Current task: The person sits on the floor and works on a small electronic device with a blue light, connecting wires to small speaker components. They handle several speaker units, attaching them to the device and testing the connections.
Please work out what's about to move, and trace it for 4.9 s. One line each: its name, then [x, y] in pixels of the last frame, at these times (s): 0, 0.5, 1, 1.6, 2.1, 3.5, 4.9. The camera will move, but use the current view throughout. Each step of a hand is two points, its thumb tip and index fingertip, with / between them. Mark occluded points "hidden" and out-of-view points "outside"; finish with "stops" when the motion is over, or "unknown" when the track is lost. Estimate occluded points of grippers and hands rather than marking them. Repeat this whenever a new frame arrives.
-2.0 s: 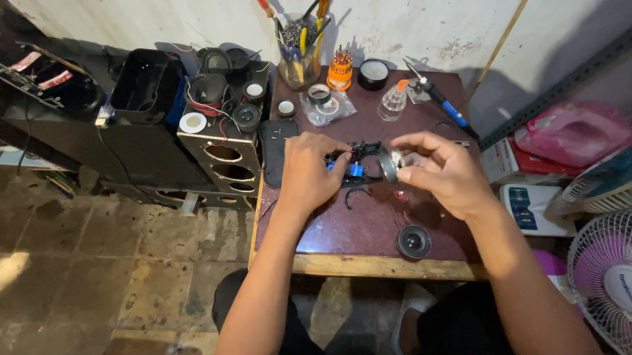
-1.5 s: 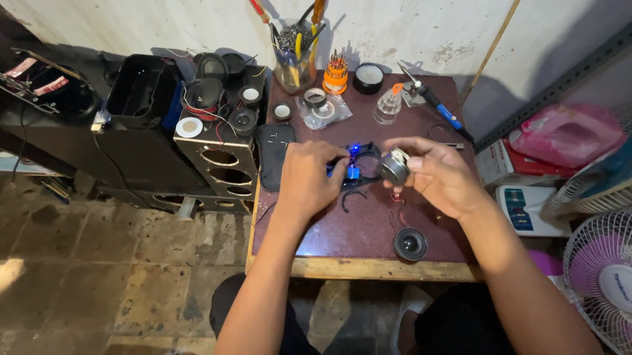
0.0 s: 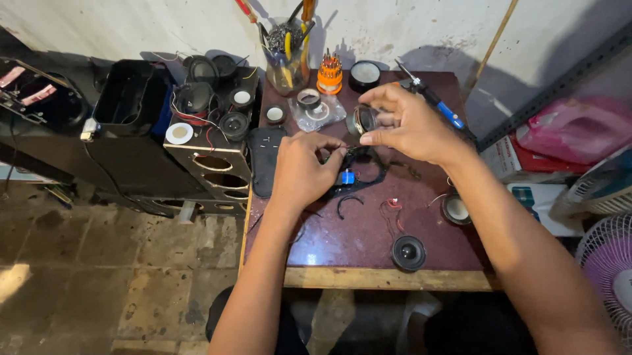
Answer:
small round speaker driver with metal rim: [362, 120] [360, 128] [375, 125] [391, 135] [393, 136] [382, 136] [362, 141]
left hand: [340, 151]/[345, 144] [340, 151]/[343, 145] [339, 155]/[340, 146] [333, 174]/[335, 166] [349, 176]/[352, 169] [348, 164]/[350, 159] [349, 160]/[354, 155]
right hand: [365, 138]/[365, 96] [364, 148]/[367, 104] [373, 141]/[372, 102] [393, 152]/[386, 109] [397, 154]/[391, 112] [387, 155]/[379, 113] [364, 159]/[363, 121]

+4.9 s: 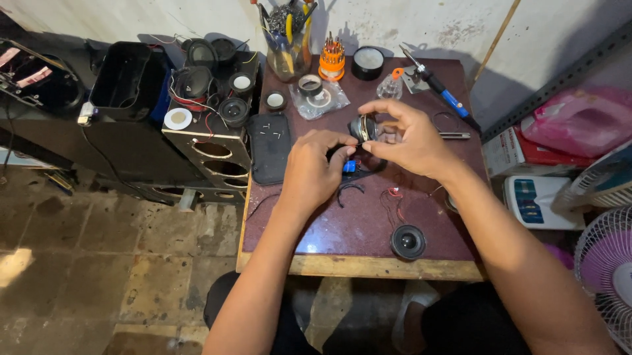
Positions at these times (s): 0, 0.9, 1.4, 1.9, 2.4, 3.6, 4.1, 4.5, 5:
right hand: [365, 147]/[365, 108] [368, 146]/[355, 114] [368, 147]/[352, 118] [369, 148]/[352, 118] [368, 149]/[350, 119] [369, 149]/[350, 120] [370, 146]/[357, 114] [369, 145]/[360, 107] [365, 149]/[360, 108]

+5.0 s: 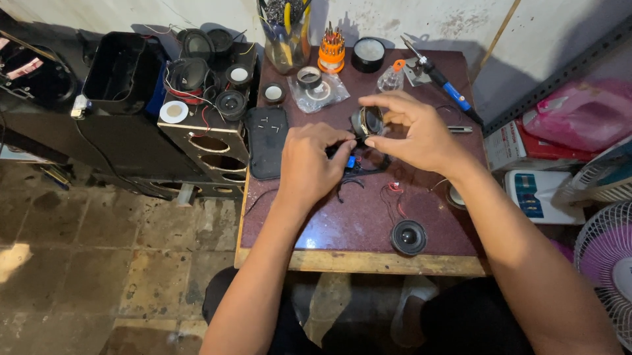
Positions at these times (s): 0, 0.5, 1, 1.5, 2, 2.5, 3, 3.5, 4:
right hand: [365, 143]/[360, 100] [368, 146]/[364, 100] [367, 141]/[363, 97] [368, 141]/[359, 101] [376, 148]/[358, 112] stops

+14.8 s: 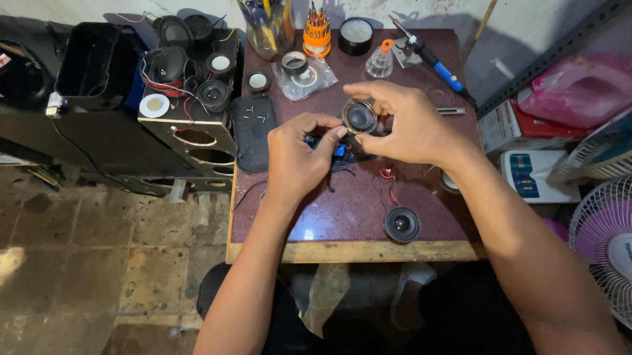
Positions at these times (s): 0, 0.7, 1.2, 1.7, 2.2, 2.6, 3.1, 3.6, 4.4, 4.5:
left hand: [340, 127]/[340, 125] [339, 126]/[341, 123] [338, 126]/[340, 120] [345, 133]/[348, 126] [345, 138]/[349, 131] [346, 140]/[346, 139] [343, 136]/[347, 135] [345, 131]/[344, 132] [348, 129]/[347, 129] [346, 129]/[347, 127]
right hand: [363, 140]/[344, 88] [361, 143]/[343, 97] [371, 138]/[356, 98] [367, 130]/[358, 88] [373, 136]/[369, 85] [373, 135]/[371, 83] [374, 132]/[373, 80] [374, 133]/[378, 81] [356, 132]/[358, 82] [358, 131]/[361, 83]

